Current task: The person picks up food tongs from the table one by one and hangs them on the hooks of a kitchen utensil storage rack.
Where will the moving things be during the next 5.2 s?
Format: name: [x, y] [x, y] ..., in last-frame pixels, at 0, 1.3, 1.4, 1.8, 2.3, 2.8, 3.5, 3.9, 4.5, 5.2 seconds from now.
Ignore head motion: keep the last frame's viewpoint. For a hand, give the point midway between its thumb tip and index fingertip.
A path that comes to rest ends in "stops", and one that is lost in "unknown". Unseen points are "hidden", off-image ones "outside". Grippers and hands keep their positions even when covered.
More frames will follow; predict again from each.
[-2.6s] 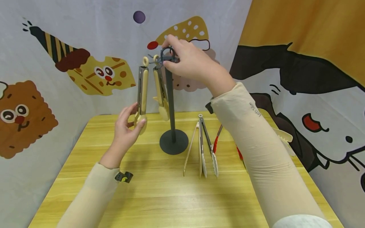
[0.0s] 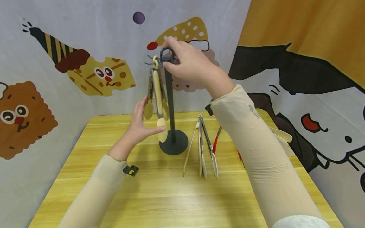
left hand: [156, 111] [140, 71] [143, 66] [150, 51] [161, 51] [166, 55] [167, 56] [166, 52] stops
right hand: [163, 55] [165, 54] [164, 53] [177, 47] [196, 66] [204, 87] [211, 108] [216, 114] [221, 119] [225, 127]

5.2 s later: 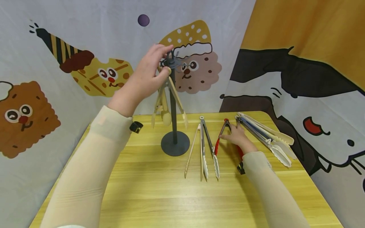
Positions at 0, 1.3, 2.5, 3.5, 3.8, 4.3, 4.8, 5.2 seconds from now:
red silicone-tipped tongs: [226, 136] [226, 137] [226, 129] [218, 118] [216, 116] [210, 106] [205, 101] [201, 98]
right hand: [226, 129] [226, 134] [229, 125] [221, 116] [220, 113] [216, 107] [212, 104] [208, 101]

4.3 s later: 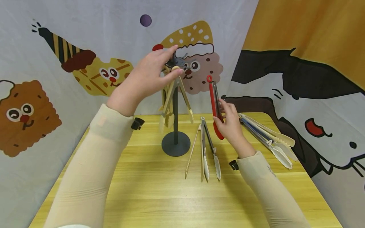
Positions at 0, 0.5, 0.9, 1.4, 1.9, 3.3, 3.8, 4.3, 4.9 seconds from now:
red silicone-tipped tongs: [216, 108] [212, 102] [208, 99] [205, 97] [202, 95] [193, 95] [192, 95] [191, 97] [189, 98]
right hand: [217, 108] [214, 105] [210, 102] [208, 101] [204, 100] [196, 99] [194, 99] [193, 99] [190, 100]

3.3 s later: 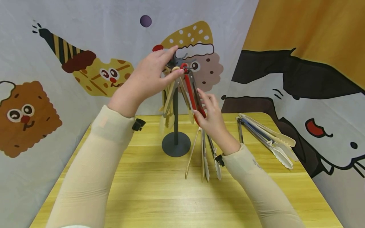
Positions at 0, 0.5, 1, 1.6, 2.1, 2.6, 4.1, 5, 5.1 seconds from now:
red silicone-tipped tongs: [193, 95] [192, 96] [191, 97] [189, 99] [187, 99] [181, 101] stops
right hand: [196, 100] [195, 99] [193, 99] [190, 101] [188, 102] [197, 104] [247, 121] [252, 136] [251, 136]

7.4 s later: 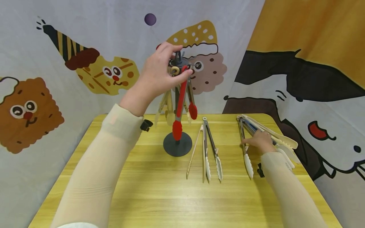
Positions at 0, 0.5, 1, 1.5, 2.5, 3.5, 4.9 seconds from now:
steel tongs with white tips: [244, 142] [246, 135] [246, 128] [245, 123] [240, 115] [230, 111] [215, 100]
right hand: [252, 138] [251, 131] [250, 126] [250, 122] [243, 117] [233, 115] [217, 107]

